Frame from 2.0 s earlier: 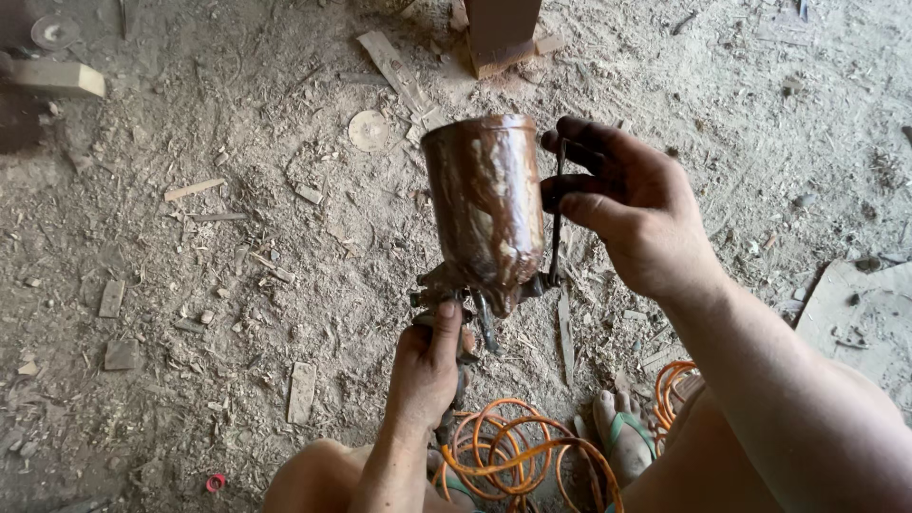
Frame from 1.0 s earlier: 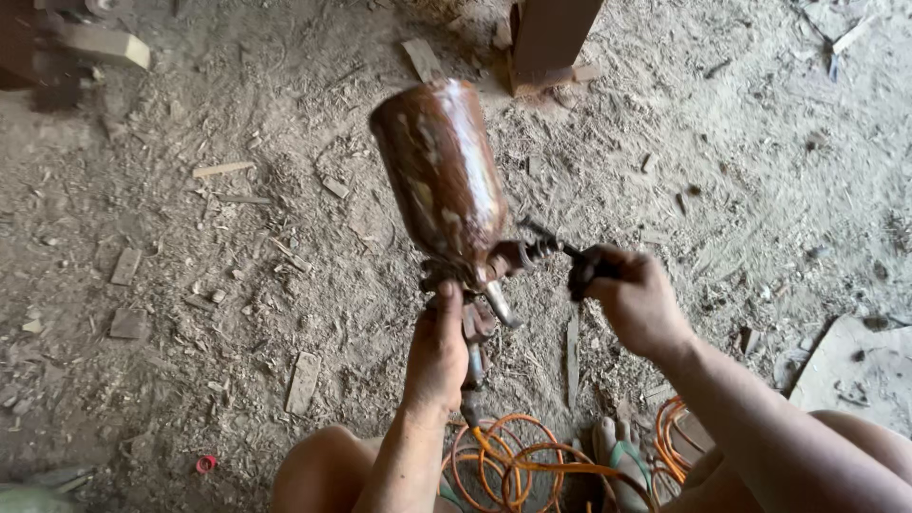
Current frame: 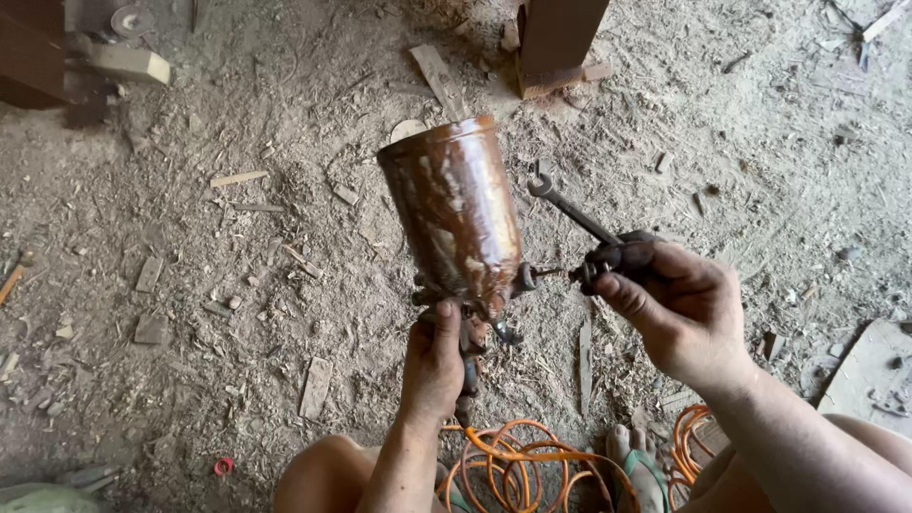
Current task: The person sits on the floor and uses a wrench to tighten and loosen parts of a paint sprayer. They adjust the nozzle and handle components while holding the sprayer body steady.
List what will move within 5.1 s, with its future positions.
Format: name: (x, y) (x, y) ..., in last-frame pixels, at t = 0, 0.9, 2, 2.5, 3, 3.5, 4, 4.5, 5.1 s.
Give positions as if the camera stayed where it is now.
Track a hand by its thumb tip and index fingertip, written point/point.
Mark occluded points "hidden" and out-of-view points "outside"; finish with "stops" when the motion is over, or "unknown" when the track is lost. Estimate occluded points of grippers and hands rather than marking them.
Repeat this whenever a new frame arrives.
paint spray gun with brown-stained cup: (459, 249) (397, 265) (379, 272) (346, 317) (469, 261) (583, 231) (578, 219) (573, 219) (599, 211)
open-end wrench: (593, 228) (538, 246) (526, 253) (498, 276) (502, 265) (504, 255) (498, 253) (497, 245) (517, 240)
small metal nozzle: (586, 274) (509, 298) (495, 306) (481, 344) hidden hidden hidden hidden hidden
small adjustment knob: hidden hidden hidden hidden hidden (458, 314) (466, 307) (462, 301) (483, 294)
left hand: (444, 312)/(474, 335) (449, 315)/(472, 329) (436, 310)/(475, 306) (441, 315)/(466, 308) (456, 312)/(486, 284) (471, 314)/(483, 309) (476, 308)/(482, 301) (477, 312)/(479, 309) (490, 309)/(499, 303)
right hand: (609, 290)/(601, 267) (525, 318)/(516, 291) (528, 341)/(512, 296) (511, 372)/(497, 333) (501, 342)/(501, 318) (545, 314)/(530, 297) (541, 316)/(534, 294) (543, 308)/(543, 270) (561, 302)/(544, 291)

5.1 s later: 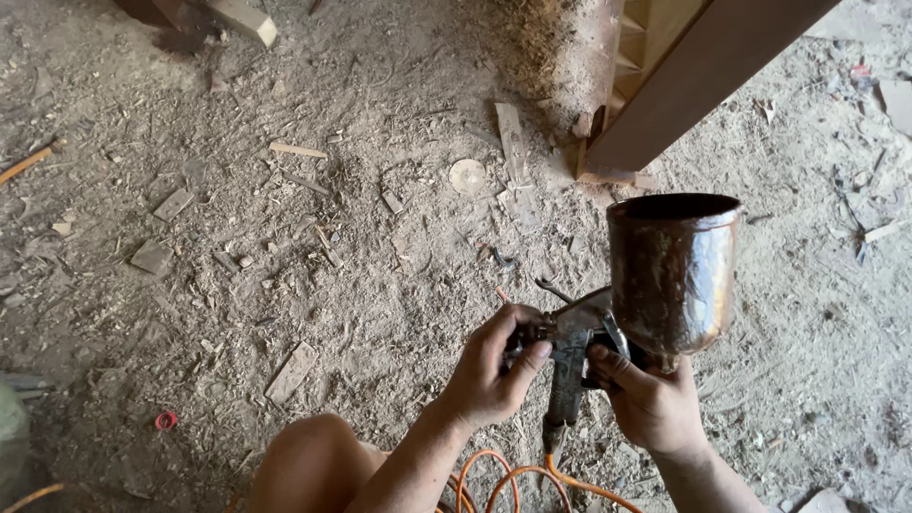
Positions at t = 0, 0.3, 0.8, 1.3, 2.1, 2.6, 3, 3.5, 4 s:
paint spray gun with brown-stained cup: (653, 299) (647, 294) (657, 293) (642, 288) (629, 285) (642, 291) (627, 288) (652, 282) (648, 286)
small adjustment knob: (527, 333) (530, 335) (525, 334) (529, 328) (528, 324) (535, 326) (513, 318) (525, 323) (532, 321)
left hand: (536, 348)/(534, 347) (526, 327)/(531, 342) (533, 347)/(532, 347) (524, 329)/(527, 342) (519, 318)/(524, 338) (527, 321)/(530, 342) (515, 331)/(520, 328) (530, 334)/(528, 338) (530, 318)/(538, 333)
right hand: (587, 366)/(579, 350) (585, 370)/(584, 356) (604, 346)/(609, 329) (584, 361)/(588, 337) (574, 362)/(569, 345) (597, 343)/(598, 329) (574, 358)/(569, 337) (602, 338)/(605, 330) (605, 341)/(605, 328)

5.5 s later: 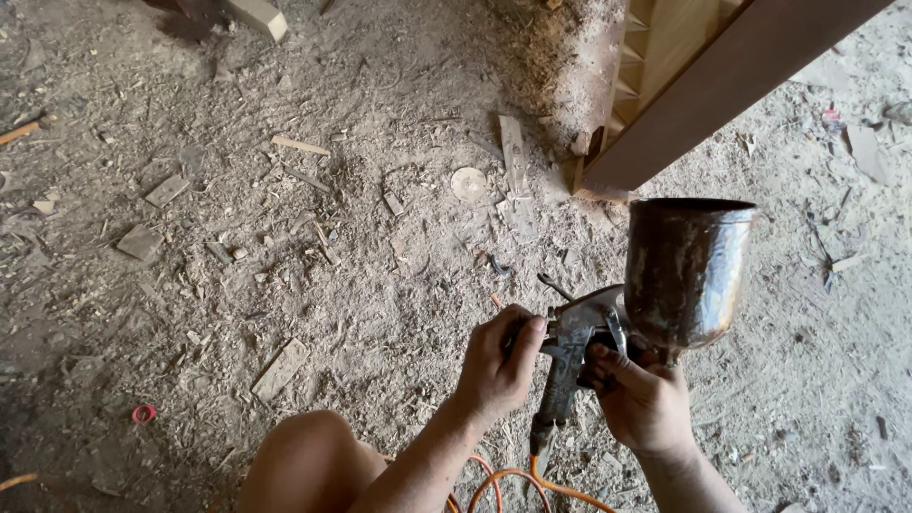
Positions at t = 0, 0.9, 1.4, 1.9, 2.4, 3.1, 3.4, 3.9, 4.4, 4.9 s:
paint spray gun with brown-stained cup: (660, 299) (654, 303) (658, 301) (679, 301) (685, 298) (610, 290) (601, 285) (605, 290) (599, 291) (534, 281)
open-end wrench: (567, 295) (569, 300) (570, 300) (577, 298) (579, 297) (570, 285) (566, 280) (559, 270) (554, 269) (602, 317)
small adjustment knob: (536, 326) (535, 334) (537, 333) (536, 332) (516, 350) hidden hidden hidden hidden hidden
left hand: (539, 322)/(540, 337) (534, 315)/(541, 315) (538, 328)/(547, 321) (530, 319)/(529, 347) (522, 327)/(535, 327) (533, 328)/(551, 325) (528, 319)/(550, 312) (524, 322)/(536, 313) (516, 321)/(534, 322) (489, 315)/(513, 324)
right hand: (611, 349)/(606, 336) (604, 352)/(599, 345) (588, 369)/(587, 357) (621, 356)/(623, 355) (627, 354)/(627, 348) (692, 324)/(608, 295) (693, 320)/(607, 297) (654, 323)/(612, 297) (656, 325)/(627, 323) (647, 322)/(617, 317)

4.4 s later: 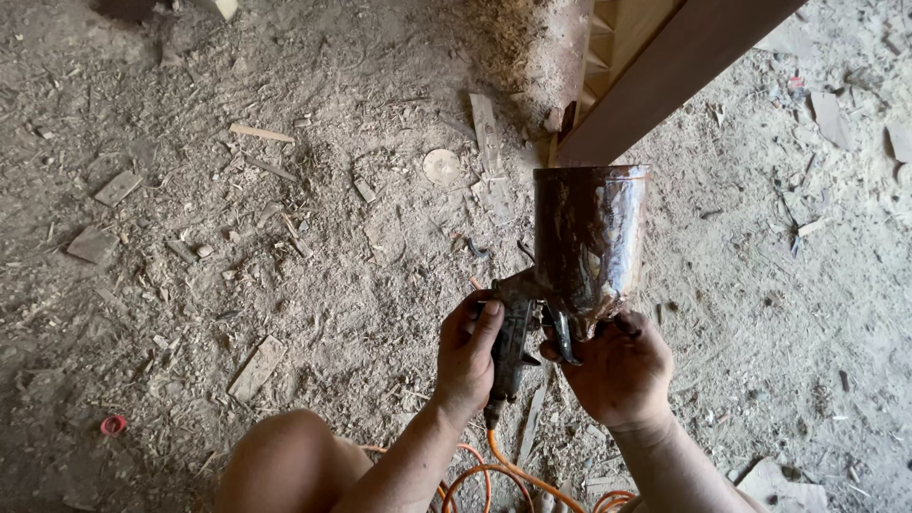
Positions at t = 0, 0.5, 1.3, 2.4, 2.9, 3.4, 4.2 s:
paint spray gun with brown-stained cup: (573, 274) (506, 267) (435, 256) (418, 257) (416, 266) (391, 281) (402, 270)
open-end wrench: (527, 254) (578, 299) (618, 287) (649, 311) (643, 317) (648, 302) (706, 303)
small metal nozzle: hidden hidden (626, 313) (629, 355) (624, 354) (585, 342) (609, 336)
left hand: (491, 310)/(510, 308) (462, 306)/(488, 313) (415, 305)/(438, 287) (404, 316)/(426, 296) (406, 321)/(424, 302) (436, 345)/(424, 307) (450, 332)/(463, 292)
right hand: (631, 304)/(602, 304) (622, 301)/(593, 299) (635, 326)/(628, 303) (638, 373)/(636, 336) (643, 372)/(629, 346) (600, 369)/(596, 345) (615, 365)/(635, 335)

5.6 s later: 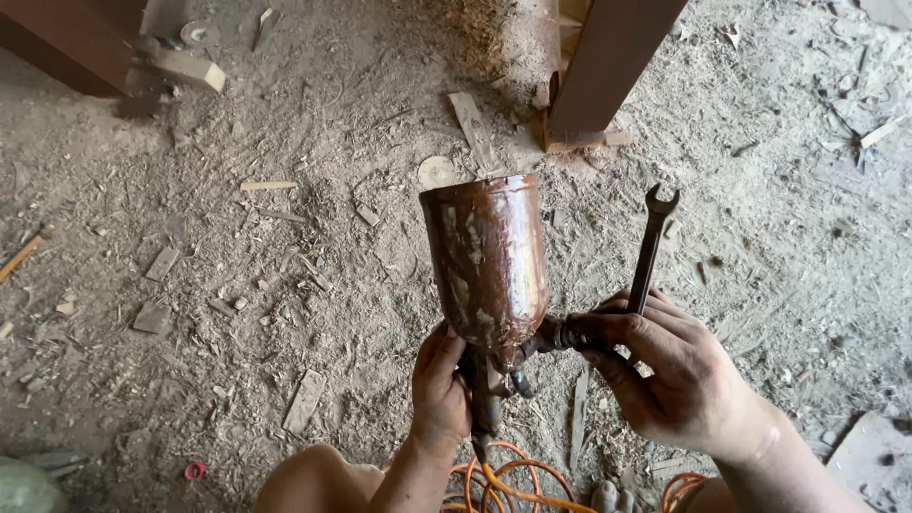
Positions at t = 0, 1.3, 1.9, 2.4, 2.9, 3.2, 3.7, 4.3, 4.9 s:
paint spray gun with brown-stained cup: (489, 294) (496, 294) (528, 296) (530, 298) (531, 300) (536, 298) (548, 308) stops
open-end wrench: (646, 266) (639, 274) (610, 282) (611, 279) (610, 292) (641, 275) hidden hidden (626, 294)
small metal nozzle: (569, 333) (574, 334) (589, 337) (597, 343) hidden hidden hidden hidden hidden
left hand: (455, 336)/(479, 328) (444, 332)/(471, 329) (450, 329)/(475, 331) (450, 333)/(478, 333) (447, 336)/(474, 338) (446, 333)/(466, 337) (447, 338)/(471, 341) (446, 338)/(466, 330) (445, 338)/(461, 332)
right hand: (586, 352)/(578, 327) (604, 341)/(600, 316) (594, 341)/(598, 346) (591, 327)/(596, 345) (581, 331)/(599, 348) (583, 347)/(583, 322) (598, 358)/(579, 341) (598, 333)/(589, 343) (590, 339)/(576, 312)

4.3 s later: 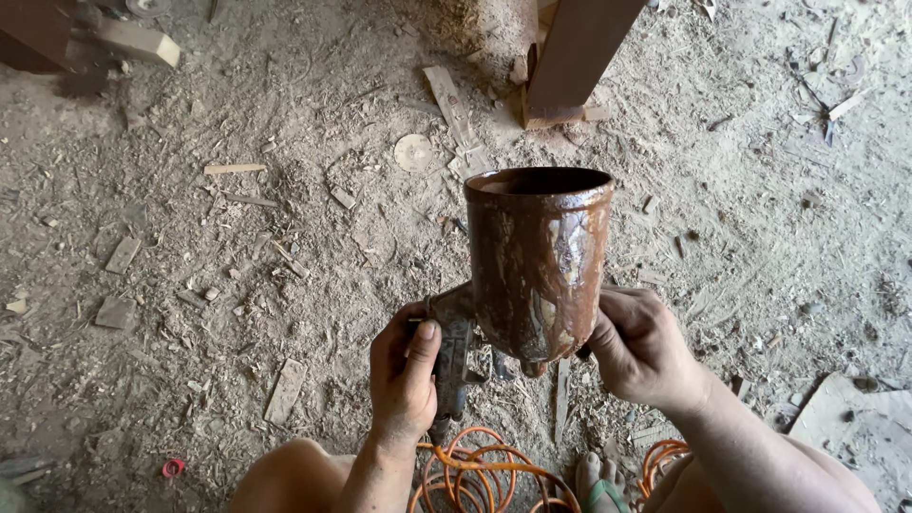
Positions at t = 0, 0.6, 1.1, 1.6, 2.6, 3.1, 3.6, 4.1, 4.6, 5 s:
paint spray gun with brown-stained cup: (527, 288) (530, 288) (527, 284) (510, 271) (523, 280) (461, 277) (402, 259) (416, 261) (427, 247) (414, 267)
open-end wrench: hidden (609, 278) (612, 263) (615, 248) (603, 241) (597, 237) (569, 319) (555, 307) (548, 296) (537, 297)
small metal nozzle: hidden hidden hidden (564, 321) (538, 312) (529, 308) (479, 309) (504, 317) (504, 291) (503, 300)
left hand: (426, 328)/(446, 319) (424, 328)/(440, 321) (427, 328)/(442, 329) (436, 326)/(461, 331) (438, 325)/(449, 331) (410, 316)/(430, 325) (406, 316)/(436, 289) (420, 322)/(446, 315) (420, 306)/(450, 321) (420, 305)/(444, 324)
right hand: (579, 318)/(571, 328) (573, 325)/(559, 298) (573, 308)/(558, 325) (576, 320)/(576, 320) (563, 298)/(543, 299) (595, 282)/(587, 218) (588, 320)/(570, 343) (571, 301)/(576, 320) (559, 306)/(560, 310) (549, 305)/(536, 287)

